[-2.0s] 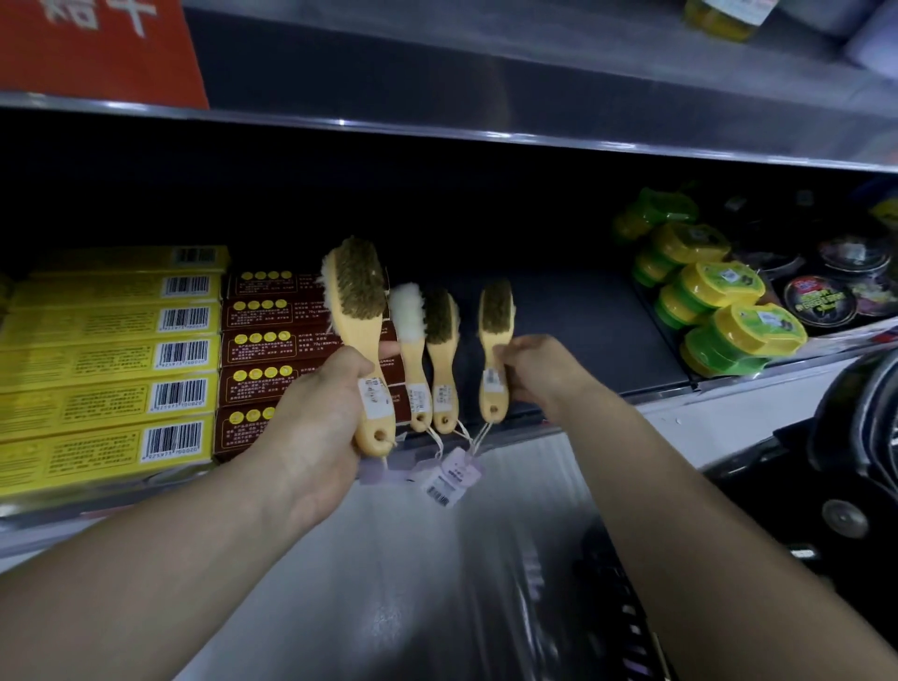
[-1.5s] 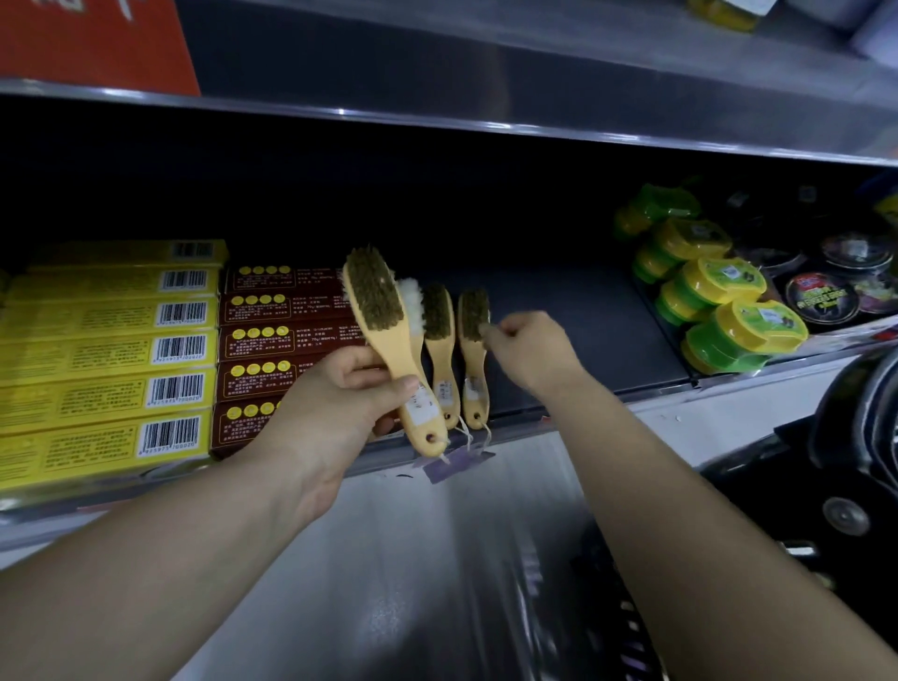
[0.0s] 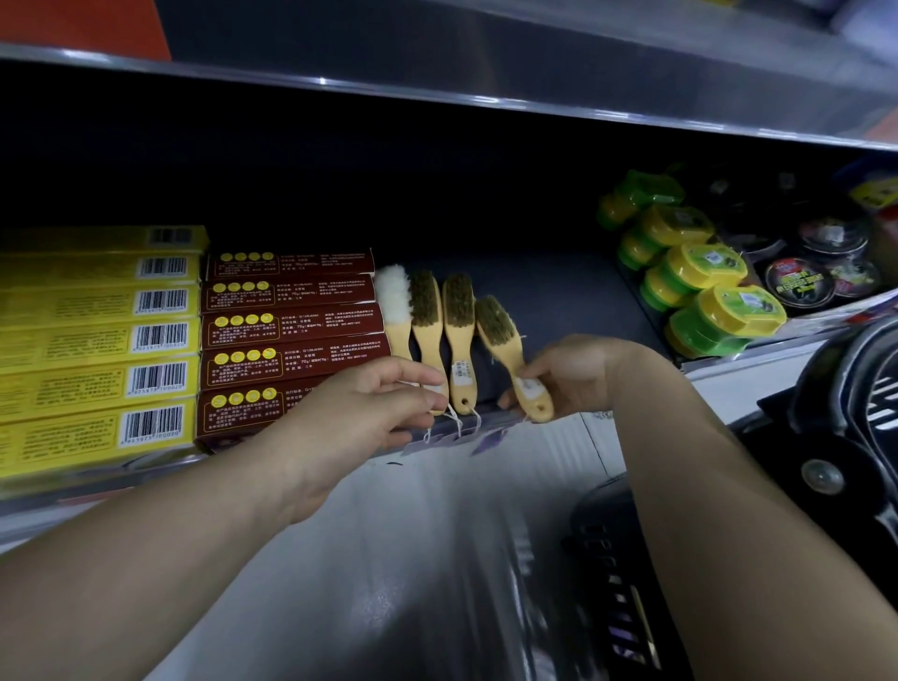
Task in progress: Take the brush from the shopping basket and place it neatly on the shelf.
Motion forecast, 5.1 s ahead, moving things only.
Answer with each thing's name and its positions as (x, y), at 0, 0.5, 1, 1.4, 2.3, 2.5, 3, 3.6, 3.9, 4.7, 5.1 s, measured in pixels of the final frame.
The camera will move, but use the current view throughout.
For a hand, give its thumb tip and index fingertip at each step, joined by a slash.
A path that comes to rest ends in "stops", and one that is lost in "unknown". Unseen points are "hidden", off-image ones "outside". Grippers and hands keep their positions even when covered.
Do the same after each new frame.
wooden double-sided shoe brush: (512, 359) (493, 338) (512, 311) stops
wooden double-sided shoe brush: hidden hidden hidden hidden (775, 510) (869, 495) outside outside outside outside outside
wooden double-sided shoe brush: hidden hidden hidden hidden hidden hidden hidden (733, 534) (897, 541) outside outside
left hand: (440, 396)/(454, 383) (443, 400)/(456, 384) (478, 379)/(495, 368) outside (878, 501)/(843, 495) outside/(849, 507) outside outside outside outside outside
right hand: (516, 375)/(506, 392) (490, 349)/(500, 372) (526, 314)/(525, 310) outside (783, 550)/(780, 549) (872, 524)/(835, 502) outside (704, 528)/(700, 537) (860, 529)/(872, 554) outside (682, 561)/(675, 568)

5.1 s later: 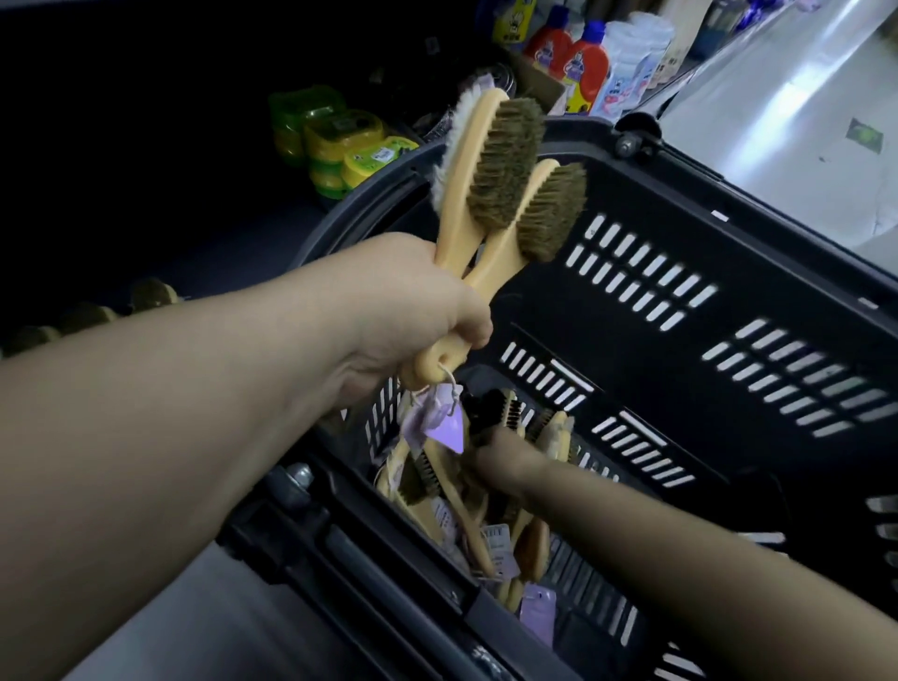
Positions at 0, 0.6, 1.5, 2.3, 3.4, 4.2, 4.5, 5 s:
wooden double-sided shoe brush: (463, 225) (452, 210) (437, 177) outside outside outside outside (15, 383)
wooden double-sided shoe brush: (502, 264) (496, 241) (499, 205) outside outside outside outside (0, 378)
notched wooden brush with black bristles: (484, 456) (562, 335) (487, 317) hidden hidden outside (32, 323) (158, 329)
wooden double-sided shoe brush: hidden hidden (448, 488) (224, 270) (202, 331) (147, 347) stops
left hand: (474, 341)/(478, 326) (505, 266)/(507, 273) (514, 302)/(501, 294) (153, 298)/(184, 246) outside (71, 383)/(67, 361) (22, 350)/(28, 349) (80, 377)/(107, 369)
right hand: (465, 456)/(459, 466) (558, 324)/(505, 378) (466, 509)/(473, 509) (203, 210)/(52, 323) (222, 364)/(204, 362) (64, 416)/(58, 400) (216, 308)/(213, 295) (262, 329)/(263, 325)

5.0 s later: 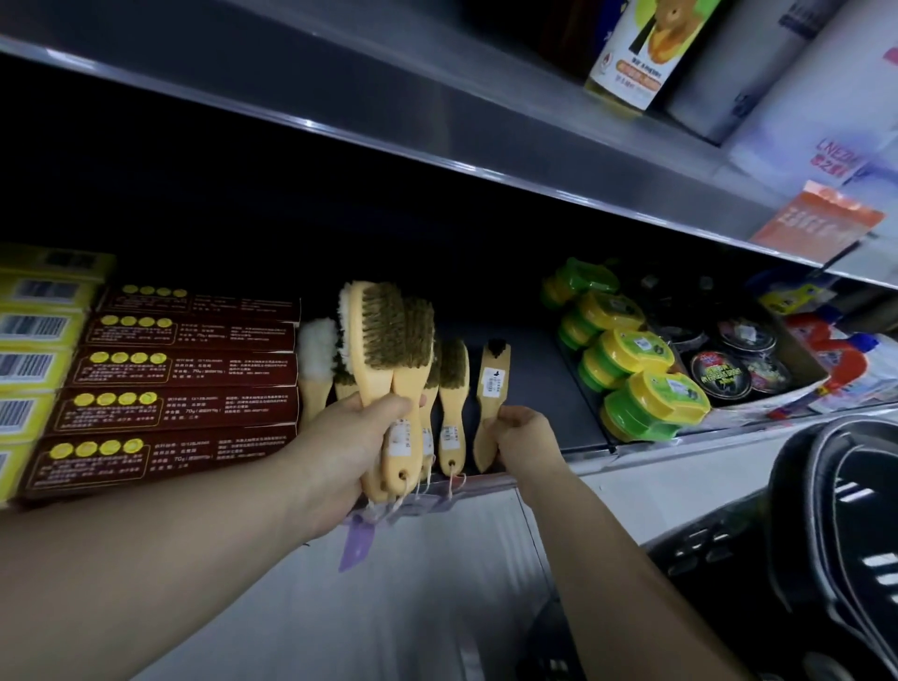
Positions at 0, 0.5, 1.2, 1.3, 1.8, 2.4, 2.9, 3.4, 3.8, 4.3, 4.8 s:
wooden double-sided shoe brush: (373, 379) (365, 378) (402, 398) (402, 398) (406, 407) (413, 412) (453, 388) (557, 403) (544, 401) (551, 380) (551, 380)
wooden double-sided shoe brush: (411, 386) (402, 381) (525, 399) (537, 387) (534, 409) (520, 401) (525, 384) stops
notched wooden brush with black bristles: (491, 403) (495, 383) stops
left hand: (412, 401)/(426, 404) (412, 397)/(413, 394) (419, 405)/(441, 402) (424, 408)/(440, 410) (426, 423)/(444, 424) (424, 434)/(429, 423) (437, 407)/(447, 411) (410, 427)/(431, 425) (431, 430)/(455, 422) (703, 488)/(736, 482) outside/(884, 669)
right hand: (491, 424)/(486, 419) (410, 390)/(403, 406) (527, 422)/(522, 427) (547, 413)/(533, 423) (536, 434)/(522, 439) (524, 417)/(515, 405) (453, 432)/(445, 410) (557, 422)/(546, 430) (551, 414)/(556, 404) (789, 443)/(787, 447) outside

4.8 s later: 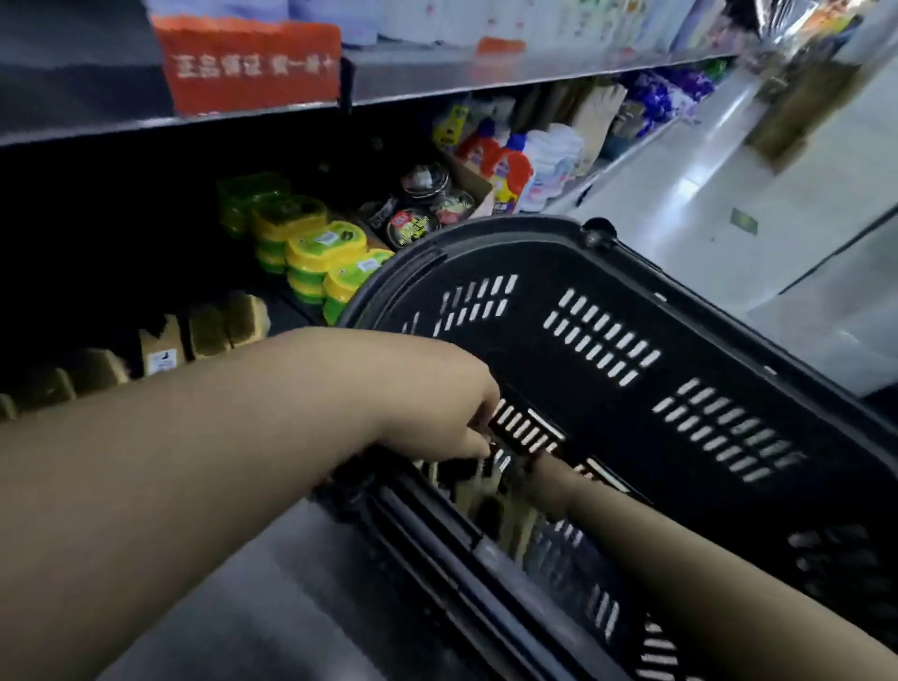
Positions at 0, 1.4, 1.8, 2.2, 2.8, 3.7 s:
wooden double-sided shoe brush: hidden (456, 412) (440, 413) (439, 365) (437, 343) (426, 337)
wooden double-sided shoe brush: hidden (531, 587) (520, 602) (617, 398) (564, 368) (526, 351)
wooden double-sided shoe brush: hidden (456, 551) (456, 551) (456, 551) (456, 551) (507, 393)
left hand: (496, 440)/(480, 432) (448, 408)/(468, 437) (439, 446)/(450, 448) (448, 399)/(461, 380) (493, 410)/(480, 366) (467, 375)/(473, 360)
right hand: (506, 479)/(500, 478) (494, 440)/(484, 445) (493, 534)/(500, 555) (523, 325)/(473, 334) (527, 294)/(459, 308) (501, 361)/(453, 375)

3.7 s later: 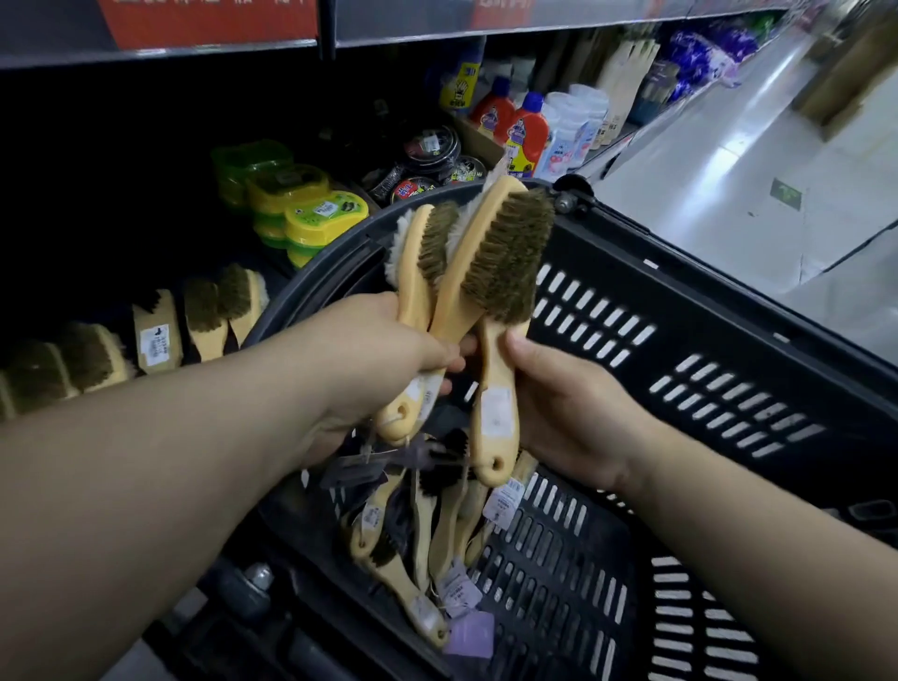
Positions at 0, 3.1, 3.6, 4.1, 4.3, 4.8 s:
wooden double-sided shoe brush: (415, 309) hidden outside outside outside outside
wooden double-sided shoe brush: (463, 295) hidden outside outside outside outside
wooden double-sided shoe brush: (498, 372) hidden outside outside outside outside
right hand: (500, 337)/(447, 353) outside outside outside outside outside

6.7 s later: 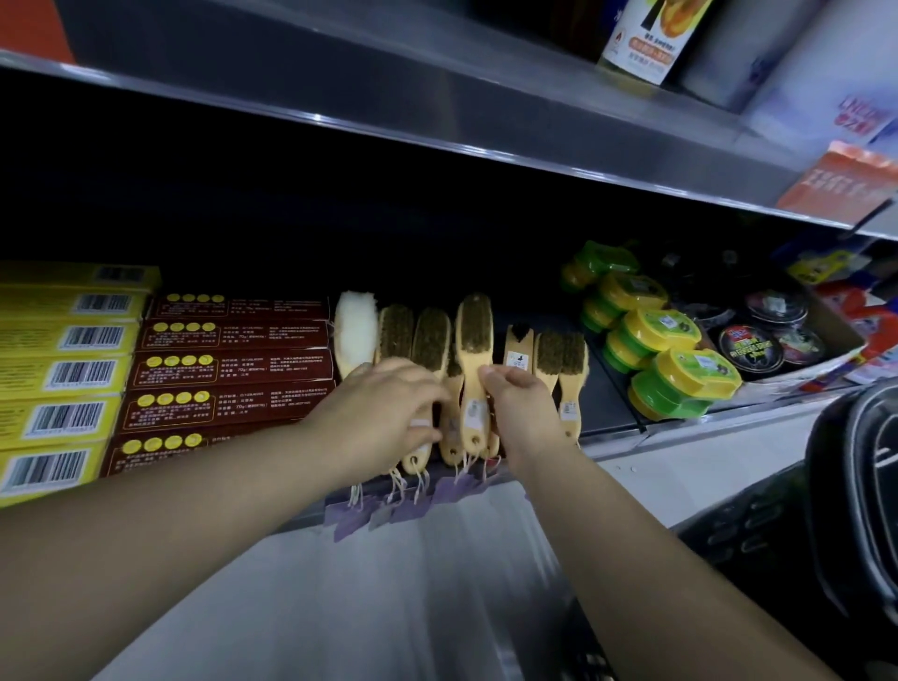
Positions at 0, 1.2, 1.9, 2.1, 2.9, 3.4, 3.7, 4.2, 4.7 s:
wooden double-sided shoe brush: (474, 372) (496, 337) hidden hidden hidden hidden hidden hidden hidden
notched wooden brush with black bristles: hidden hidden (703, 673) (704, 675) (886, 559) outside outside outside outside
notched wooden brush with black bristles: hidden hidden outside outside outside outside outside outside (665, 651)
left hand: (452, 425)/(462, 381) (645, 423)/(660, 394) outside (829, 583)/(822, 576) (866, 583)/(871, 569) (885, 574)/outside outside outside outside
right hand: (483, 368)/(472, 372) (690, 352)/(687, 361) (719, 638)/(731, 622) (685, 653)/(734, 664) (808, 662)/outside outside outside outside (636, 672)/(666, 641)

